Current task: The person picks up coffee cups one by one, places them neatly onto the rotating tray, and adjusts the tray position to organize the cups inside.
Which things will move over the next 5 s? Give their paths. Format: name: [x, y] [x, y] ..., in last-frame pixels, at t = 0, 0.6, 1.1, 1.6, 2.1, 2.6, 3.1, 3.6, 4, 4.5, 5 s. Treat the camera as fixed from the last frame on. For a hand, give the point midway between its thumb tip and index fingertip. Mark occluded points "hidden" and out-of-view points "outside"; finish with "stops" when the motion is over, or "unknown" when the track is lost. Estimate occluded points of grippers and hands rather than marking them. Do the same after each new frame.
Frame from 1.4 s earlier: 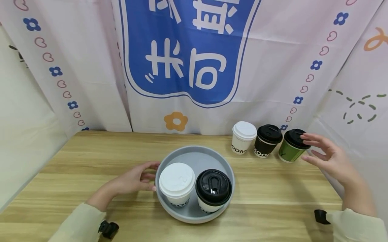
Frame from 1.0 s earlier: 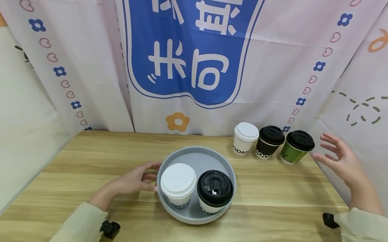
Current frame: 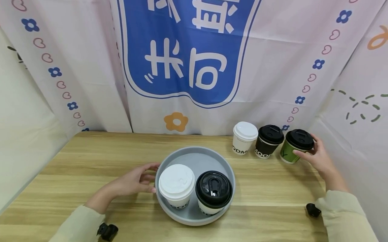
green cup with black lid: [296, 146] [296, 145] [299, 147] [300, 151] [295, 154] [283, 155] [274, 158] [273, 158] [271, 159] [268, 161] [266, 161]
white cup with black lid: [213, 193] [213, 193] [213, 193] [213, 193] [213, 193] [213, 193] [213, 193] [210, 194] [207, 194] stops
right hand: [297, 141] [293, 140] [297, 141] [297, 145] [293, 149] [281, 151] [271, 153] [269, 153] [266, 153] [263, 154] [262, 155]

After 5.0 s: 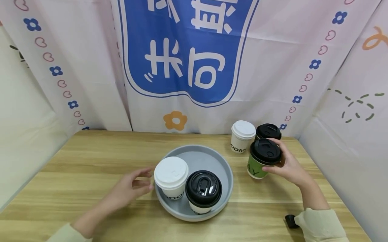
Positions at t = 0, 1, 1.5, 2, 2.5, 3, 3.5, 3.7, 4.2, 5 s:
green cup with black lid: [263, 159] [262, 159] [262, 159] [262, 159] [262, 158] [262, 158] [260, 157] [257, 156] [251, 156] [234, 164]
white cup with white lid: [172, 178] [172, 178] [171, 177] [170, 174] [170, 172] [169, 170] [169, 168] [169, 168] stops
white cup with black lid: [203, 192] [203, 192] [201, 193] [197, 193] [193, 193] [190, 193] [189, 192] [188, 192] [187, 192] [185, 191]
left hand: [149, 177] [158, 191] [158, 190] [157, 186] [157, 182] [157, 179] [157, 177] stops
right hand: [259, 153] [258, 153] [258, 153] [258, 153] [258, 153] [258, 153] [256, 152] [254, 152] [247, 152] [230, 159]

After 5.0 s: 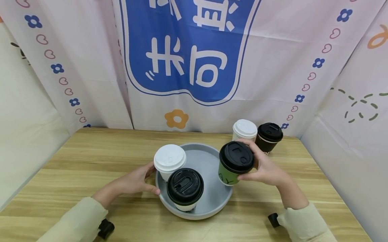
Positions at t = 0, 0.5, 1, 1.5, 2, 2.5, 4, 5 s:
green cup with black lid: [235, 163] [224, 171] [221, 175] [219, 179] [219, 181] stops
right hand: [231, 158] [220, 166] [217, 171] [215, 176] [214, 177] [216, 177] [275, 144] [280, 138]

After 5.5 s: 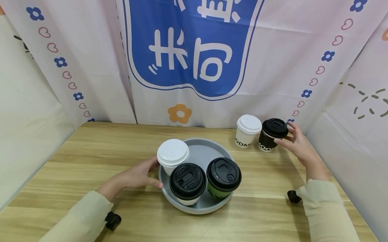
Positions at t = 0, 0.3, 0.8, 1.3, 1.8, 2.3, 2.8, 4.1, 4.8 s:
green cup with black lid: [223, 177] [223, 177] [223, 177] [223, 177] [223, 178] [221, 179] [218, 181] [214, 183] [214, 183]
black cup with black lid: [272, 134] [272, 135] [273, 135] [273, 136] [277, 139] [280, 141] [278, 142] [275, 144] [273, 145]
white cup with white lid: [173, 158] [173, 158] [173, 158] [173, 158] [174, 158] [174, 156] [174, 153] [176, 150] [176, 150]
white cup with black lid: [189, 184] [189, 184] [189, 184] [189, 184] [188, 184] [186, 183] [183, 182] [178, 179] [178, 179]
right hand: [277, 129] [274, 128] [270, 127] [271, 129] [275, 132] [277, 135] [275, 136] [271, 138] [269, 139]

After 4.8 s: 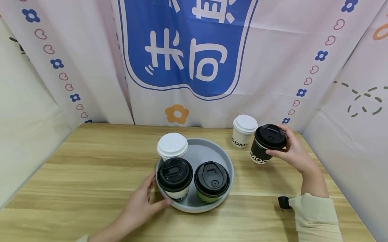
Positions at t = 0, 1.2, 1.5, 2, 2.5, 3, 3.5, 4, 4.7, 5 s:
green cup with black lid: [211, 182] [207, 184] [203, 185] [198, 185] [194, 185] [193, 185] stops
black cup with black lid: [267, 143] [267, 144] [266, 144] [267, 144] [267, 144] [268, 144] [267, 143] [265, 142] [255, 143] [249, 145]
white cup with white lid: [173, 149] [175, 147] [177, 146] [179, 144] [182, 144] stops
white cup with black lid: [175, 179] [172, 176] [170, 174] [168, 170] [167, 167] [167, 166] stops
left hand: [158, 184] [162, 182] [161, 181] [160, 177] [160, 173] [159, 172] stops
right hand: [264, 138] [264, 138] [264, 138] [264, 138] [264, 138] [264, 138] [265, 137] [263, 137] [252, 139] [246, 140]

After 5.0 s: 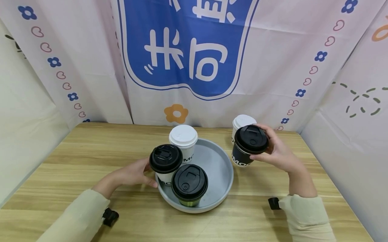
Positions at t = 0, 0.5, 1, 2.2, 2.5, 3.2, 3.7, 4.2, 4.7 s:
black cup with black lid: [249, 145] [240, 149] [231, 156] [220, 173] stops
right hand: [246, 141] [237, 144] [227, 151] [217, 168] [217, 169] [217, 169] [220, 167] [239, 154] [255, 139]

